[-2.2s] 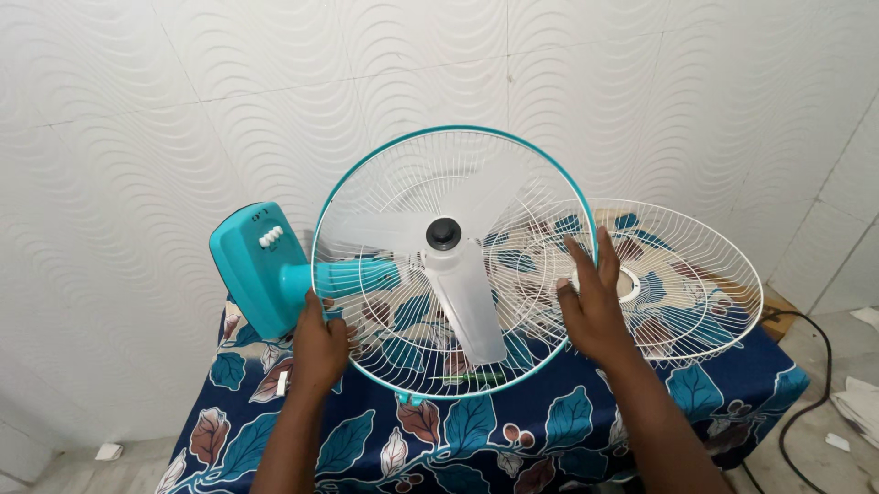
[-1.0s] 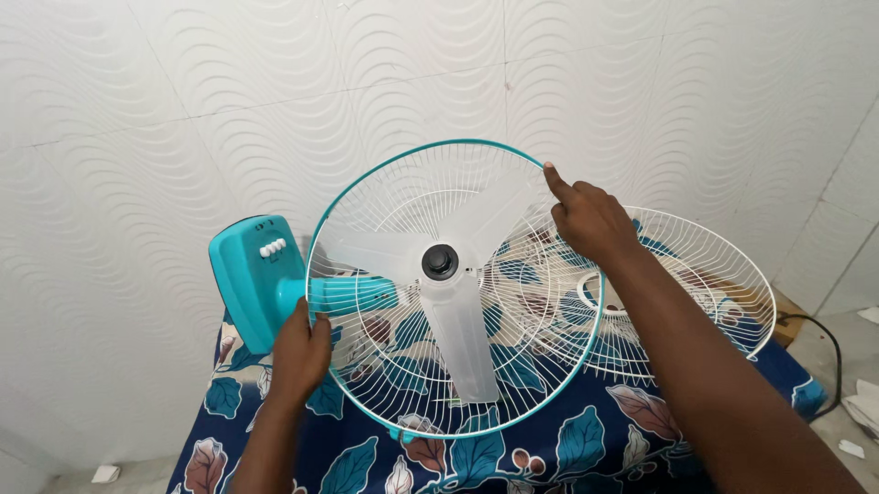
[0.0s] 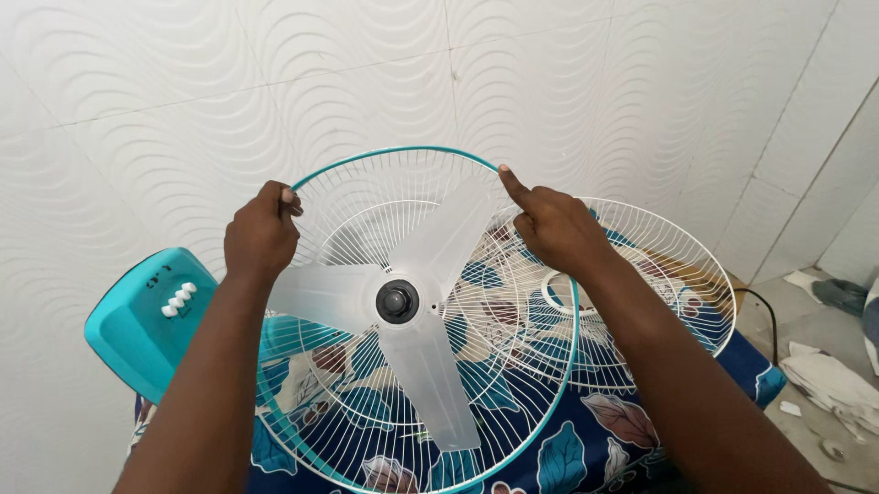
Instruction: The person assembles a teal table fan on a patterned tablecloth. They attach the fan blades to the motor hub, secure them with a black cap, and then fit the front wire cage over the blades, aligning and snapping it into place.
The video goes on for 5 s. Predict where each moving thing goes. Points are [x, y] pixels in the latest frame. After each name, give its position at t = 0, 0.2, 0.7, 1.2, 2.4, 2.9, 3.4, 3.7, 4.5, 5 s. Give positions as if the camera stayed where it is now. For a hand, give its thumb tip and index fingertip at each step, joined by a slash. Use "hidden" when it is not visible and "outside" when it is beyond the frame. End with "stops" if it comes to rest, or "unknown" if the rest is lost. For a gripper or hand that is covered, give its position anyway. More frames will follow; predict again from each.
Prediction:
teal table fan with blades and rear cage: [385, 307] [389, 310] [396, 309] [401, 311] [401, 316] [403, 314] [404, 313] [403, 313] [402, 309] [392, 303]
left hand: [287, 189]/[293, 202] [300, 182]/[295, 193] [306, 179]/[299, 202] [315, 178]/[305, 206] [290, 218]/[294, 186] [259, 266]/[259, 246] [261, 344]/[249, 337] [270, 343]/[244, 345] [275, 380]/[256, 392] [335, 451]/[294, 448]
right hand: [522, 218]/[502, 161] [520, 211]/[499, 155] [464, 156]/[464, 149] [437, 145]/[448, 153] [431, 149]/[451, 164] [431, 152]/[451, 165] [433, 155]/[454, 172] [432, 153]/[454, 169] [438, 151]/[458, 167] [447, 148]/[469, 167]

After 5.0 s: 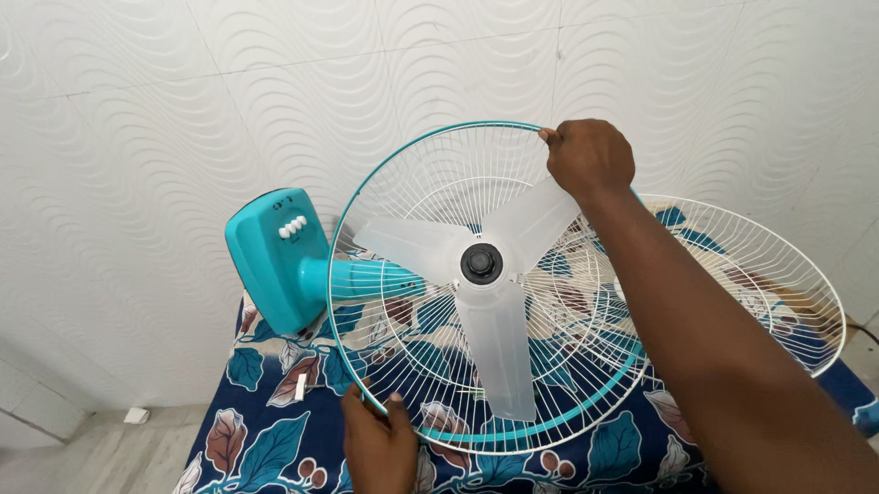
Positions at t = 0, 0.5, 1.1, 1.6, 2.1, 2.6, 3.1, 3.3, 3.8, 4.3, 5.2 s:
teal table fan with blades and rear cage: [466, 273] [470, 272] [466, 285] [468, 301] [468, 301] [464, 294] [460, 264] [459, 257] [460, 256] [457, 260] [454, 258]
teal plastic rim ring: [486, 281] [488, 284] [504, 320] [485, 264] [556, 237] [631, 213] [660, 226] [652, 235] [649, 238] [695, 248] [707, 288]
left hand: [395, 395]/[360, 385] [415, 404]/[370, 386] [398, 409]/[362, 396] [330, 336]/[315, 329] [367, 274]/[359, 233] [597, 481]/[594, 426] [607, 366]/[587, 362] [600, 345]/[576, 339] [581, 334]/[557, 329] [576, 303]/[556, 314] [586, 253]/[553, 269]
right hand: [544, 131]/[561, 153] [562, 137]/[579, 152] [640, 182]/[621, 203] [649, 175]/[653, 153] [752, 235]/[746, 225] [808, 292]/[799, 286] [796, 303]/[794, 303] [770, 299]/[779, 301] [676, 320]/[680, 310] [752, 327]/[757, 361] [703, 356]/[720, 378]

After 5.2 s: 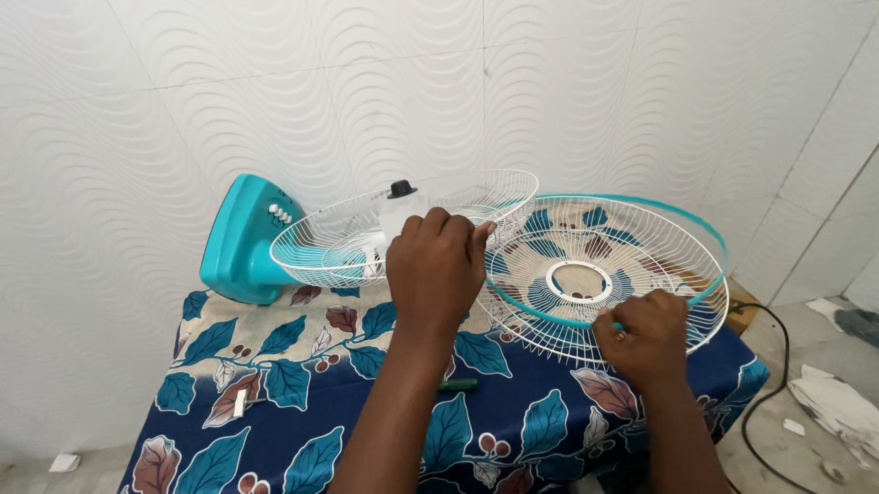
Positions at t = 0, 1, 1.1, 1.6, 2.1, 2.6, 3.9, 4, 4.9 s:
teal table fan with blades and rear cage: [385, 242] [387, 256] [384, 256] [382, 224] [400, 145] [372, 159] [322, 174] [323, 173] [320, 180]
teal plastic rim ring: [607, 261] [587, 254] stops
left hand: [490, 224]/[465, 241] [254, 274]/[192, 254] [253, 276]/[194, 260] [241, 250]/[203, 251] [372, 272]/[350, 272] [401, 284]/[386, 297] [398, 303]/[382, 250] [399, 300]/[378, 247] [264, 336]/[308, 301]
right hand: [603, 314]/[618, 331] [401, 302]/[392, 284] [401, 294]/[393, 273] [387, 200]/[378, 165] [385, 153]/[373, 103] [369, 133]/[354, 74] [399, 295]/[396, 269] [400, 300]/[400, 269] [468, 283]/[427, 282]

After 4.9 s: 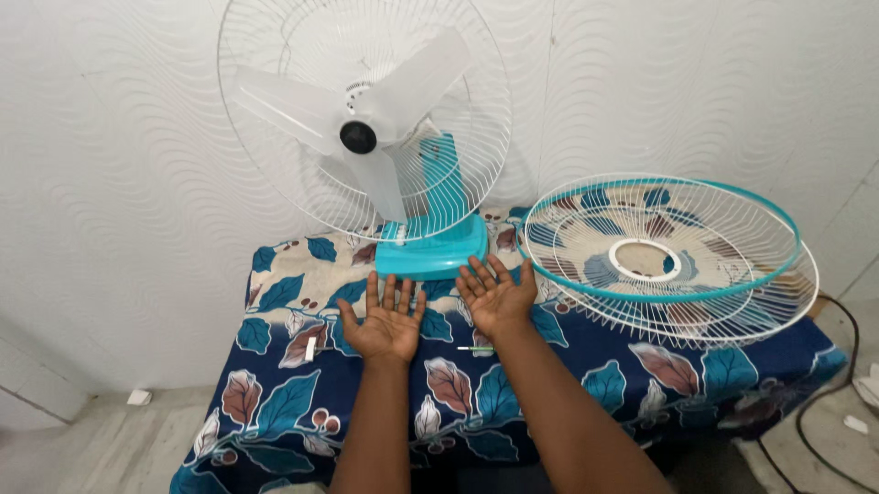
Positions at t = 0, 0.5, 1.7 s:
left hand: [334, 298]/[373, 268] [336, 302]/[376, 272] [352, 288]/[385, 268]

